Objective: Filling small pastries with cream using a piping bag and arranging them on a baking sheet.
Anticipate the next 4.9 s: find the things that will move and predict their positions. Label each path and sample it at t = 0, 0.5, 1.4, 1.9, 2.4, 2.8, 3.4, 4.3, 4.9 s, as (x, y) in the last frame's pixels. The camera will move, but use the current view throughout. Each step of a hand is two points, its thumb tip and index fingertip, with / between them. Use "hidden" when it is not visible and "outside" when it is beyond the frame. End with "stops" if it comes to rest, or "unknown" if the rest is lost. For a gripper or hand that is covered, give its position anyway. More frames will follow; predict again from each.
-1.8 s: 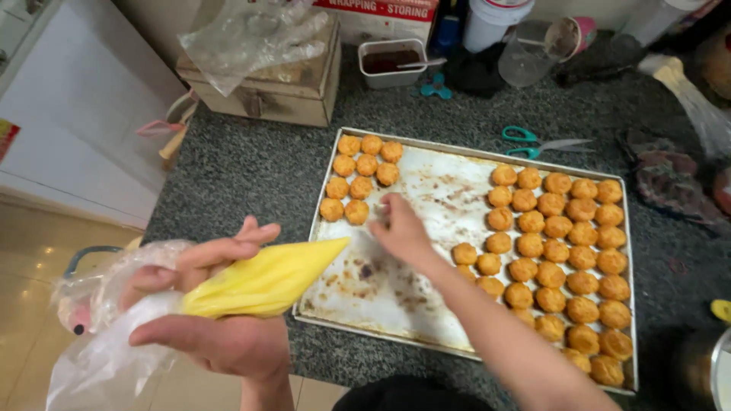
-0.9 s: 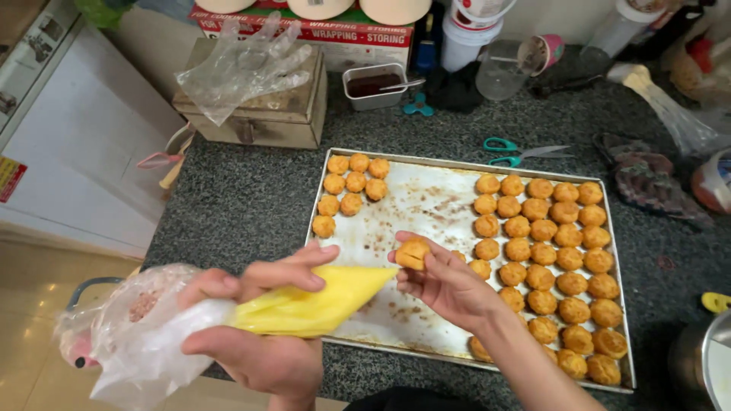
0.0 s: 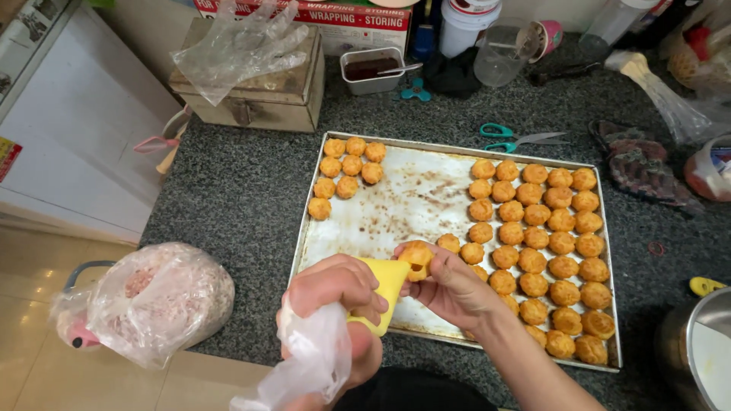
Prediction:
piping bag with yellow cream: (360, 299) (360, 298) (294, 270) (199, 247) (188, 264) (268, 253) (344, 289) (359, 288) (306, 249)
small round golden pastry: (416, 260) (415, 261) (456, 221) stops
small round golden pastry: (319, 208) (319, 208) (319, 208) (319, 208) (340, 198) (416, 212) (420, 254) (416, 258) (465, 192)
left hand: (363, 339)/(368, 310) (354, 331)/(358, 290) (214, 298)/(243, 246) (86, 302)/(129, 232) (77, 324)/(102, 259) (161, 286)/(202, 231) (293, 336)/(303, 274) (338, 325)/(340, 279) (223, 261)/(248, 227)
right hand: (433, 262)/(396, 256) (432, 264)/(394, 256) (452, 226)/(456, 211) (339, 222)/(344, 207) (336, 211)/(340, 187) (425, 222)/(407, 195) (434, 260)/(402, 243) (432, 262)/(398, 246) (459, 197)/(472, 181)

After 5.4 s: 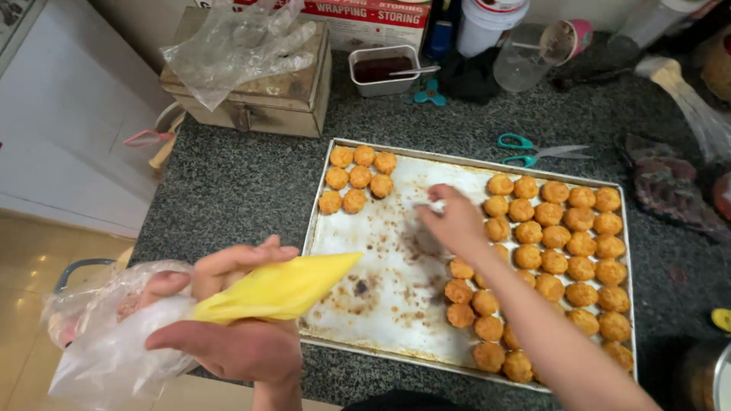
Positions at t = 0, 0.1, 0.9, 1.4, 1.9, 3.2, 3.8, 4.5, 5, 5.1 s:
piping bag with yellow cream: (265, 292) (253, 289) (251, 310) (329, 379) outside (350, 372) (267, 296) (193, 303) (263, 335) (290, 347)
small round golden pastry: (354, 201) (354, 201) (400, 220) (441, 278) (435, 290) (447, 262) (469, 195) stops
small round golden pastry: (330, 202) (330, 202) (330, 202) (330, 202) (330, 202) (330, 202) (330, 202) (330, 197) (406, 258) (421, 273)
left hand: (157, 349)/(182, 278) (141, 343)/(165, 282) (126, 385)/(156, 291) outside/(237, 344) outside/(284, 391) outside/(292, 334) (171, 346)/(272, 278) (75, 387)/(87, 309) outside/(256, 294) outside/(200, 328)
right hand: (418, 206)/(427, 195) (385, 210)/(394, 194) (406, 232)/(396, 200) (455, 289)/(423, 257) (451, 298)/(416, 270) (441, 276)/(444, 244) (455, 195)/(476, 170) (325, 210)/(334, 190) (419, 263)/(397, 235) (434, 276)/(406, 242)

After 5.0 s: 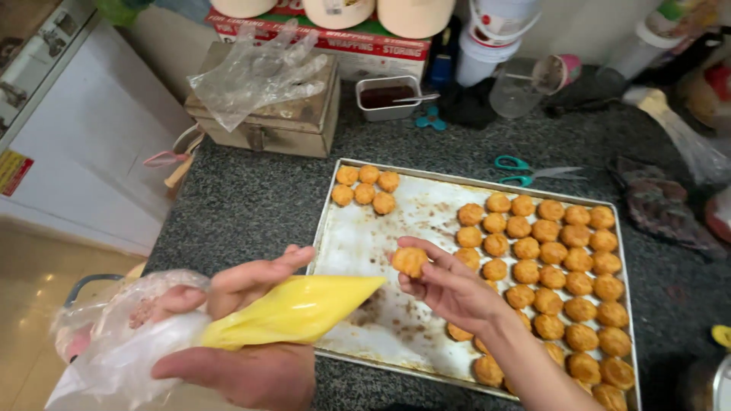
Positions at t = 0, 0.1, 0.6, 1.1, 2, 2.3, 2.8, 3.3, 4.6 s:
piping bag with yellow cream: (280, 313) (304, 323) (378, 375) (377, 365) (345, 306) (328, 264) (282, 247) (271, 286) (387, 375)
small round golden pastry: (409, 261) (424, 276) (428, 311) (423, 311) (472, 216) (480, 186) (476, 194) stops
small round golden pastry: (384, 203) (384, 203) (384, 203) (384, 203) (384, 203) (384, 203) (384, 201) (408, 231) (431, 315)
left hand: (173, 377)/(274, 279) (192, 393)/(225, 304) outside/(347, 364) outside/(374, 351) (292, 321)/(301, 281) (284, 264)/(295, 256) (233, 257)/(259, 227) (173, 338)/(199, 278) outside/(372, 366)
right hand: (422, 269)/(401, 243) (436, 280)/(409, 250) (442, 308)/(405, 284) (441, 309)/(402, 285) (461, 226)/(473, 209) (472, 190)/(483, 180) (374, 213)/(389, 193) (414, 245)/(400, 220) (447, 318)/(408, 297)

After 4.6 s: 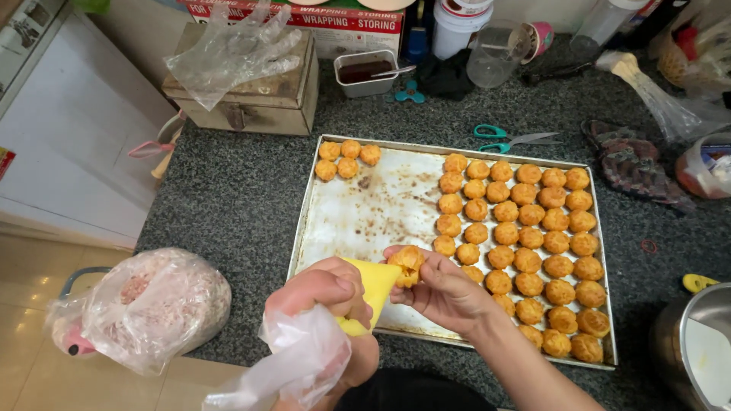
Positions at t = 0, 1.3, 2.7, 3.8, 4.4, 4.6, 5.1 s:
piping bag with yellow cream: (352, 297) (298, 309) (218, 211) (182, 302) (257, 249) (271, 250) (303, 267)
small round golden pastry: (407, 266) (445, 313) (430, 305) stops
small round golden pastry: (370, 154) (370, 154) (370, 155) (316, 198) (373, 222) (383, 224) (382, 237)
left hand: (361, 332)/(340, 294) (234, 333)/(313, 293) (122, 221)/(150, 186) (41, 344)/(74, 298) (133, 283)/(179, 220) (166, 290)/(206, 222) (297, 323)/(300, 251)
right hand: (422, 269)/(387, 255) (436, 325)/(445, 301) (369, 168)/(382, 147) (331, 201)/(306, 182) (388, 227)/(363, 204) (393, 225)/(367, 211) (395, 239)/(368, 227)

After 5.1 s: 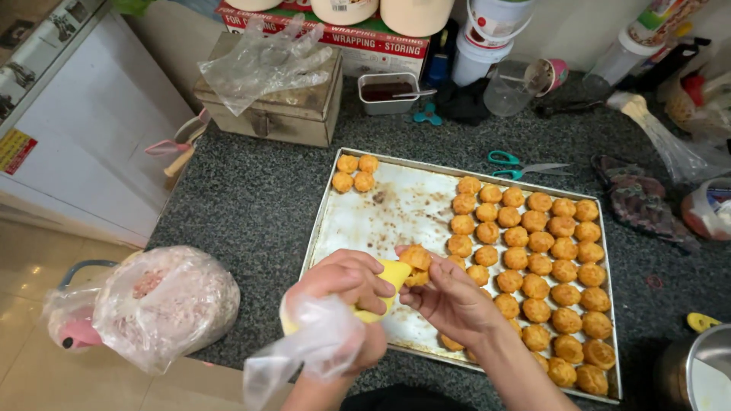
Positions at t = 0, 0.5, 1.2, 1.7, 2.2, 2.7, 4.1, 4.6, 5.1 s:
piping bag with yellow cream: (360, 297) (359, 311) (332, 311) (278, 288) (211, 268) (227, 275) (368, 284) (367, 301) (365, 315)
small round golden pastry: (416, 265) (414, 270) (436, 253) (425, 309) hidden hidden (426, 314) stops
small round golden pastry: (363, 182) (363, 182) (363, 182) (363, 182) (363, 182) (374, 186) (428, 260) (418, 270) (416, 278)
left hand: (354, 356)/(356, 280) (356, 366)/(362, 299) (267, 352)/(279, 274) (156, 310)/(195, 243) (76, 292)/(111, 256) (105, 303)/(140, 265) (309, 342)/(313, 268) (379, 309)/(365, 285) (353, 330)/(353, 291)
right hand: (430, 268)/(399, 253) (430, 270)/(396, 253) (435, 265)/(437, 239) (418, 326)/(418, 291) (352, 195)/(367, 161) (370, 186)/(377, 172) (438, 263)/(405, 257) (432, 270)/(400, 260) (431, 278)/(397, 263)

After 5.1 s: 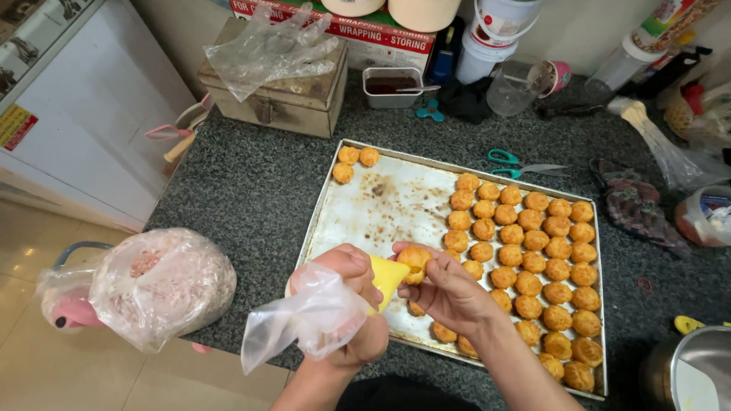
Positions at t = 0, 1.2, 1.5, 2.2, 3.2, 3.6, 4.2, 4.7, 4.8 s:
piping bag with yellow cream: (363, 291) (279, 214) (253, 204) (293, 214) (362, 294) (367, 293) (370, 294) (325, 264) (320, 256)
small round golden pastry: (413, 263) (422, 277) stops
small round golden pastry: (343, 172) (343, 172) (343, 172) (388, 215) (417, 272) (415, 273) (417, 271) (440, 240) (430, 245)
left hand: (351, 303)/(352, 269) (204, 232)/(266, 195) (169, 220)/(179, 186) (215, 235)/(295, 195) (336, 319)/(344, 295) (396, 310)/(371, 306) (381, 295)/(367, 306) (282, 269)/(319, 236) (276, 256)/(337, 255)
right hand: (428, 265)/(395, 249) (395, 219)/(400, 209) (342, 188)/(359, 171) (399, 229)/(382, 209) (433, 279)/(404, 270) (430, 276)/(401, 265) (432, 273)/(401, 256) (433, 245)/(444, 233) (423, 250)/(429, 237)

